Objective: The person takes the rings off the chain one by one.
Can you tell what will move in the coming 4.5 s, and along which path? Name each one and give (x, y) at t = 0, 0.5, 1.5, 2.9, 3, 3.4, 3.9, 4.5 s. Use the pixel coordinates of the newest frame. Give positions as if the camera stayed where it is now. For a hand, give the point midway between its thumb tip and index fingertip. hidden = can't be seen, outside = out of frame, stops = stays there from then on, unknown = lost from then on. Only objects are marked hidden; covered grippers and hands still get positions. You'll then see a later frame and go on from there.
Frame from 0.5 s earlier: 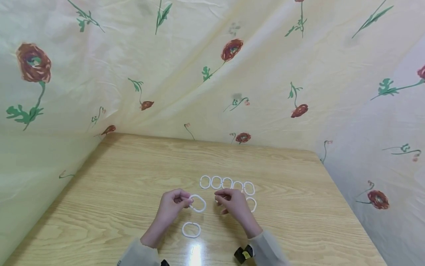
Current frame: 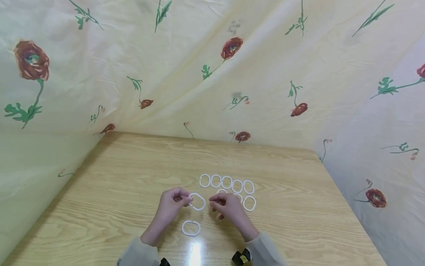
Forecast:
white plastic C-shaped ring: (191, 228) (191, 228) (193, 231) (202, 212) (201, 212) (196, 212) (196, 210) (205, 202)
right hand: (216, 203) (211, 221) (208, 228) (214, 211) (213, 211) (209, 213) (209, 210) (218, 200)

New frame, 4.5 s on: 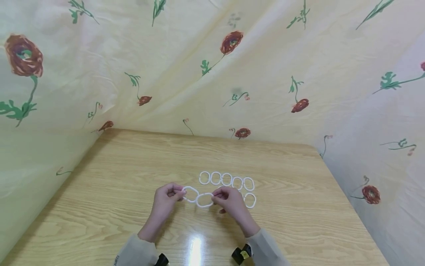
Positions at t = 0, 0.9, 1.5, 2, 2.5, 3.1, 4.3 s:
white plastic C-shaped ring: (190, 194) (189, 194) (189, 194) (190, 195) (192, 195) (191, 196) (201, 214)
left hand: (191, 192) (191, 191) (191, 191) (192, 192) (194, 193) (193, 193) (207, 209)
right hand: (219, 198) (220, 190) (218, 190) (220, 190) (208, 197) (208, 198) (223, 200)

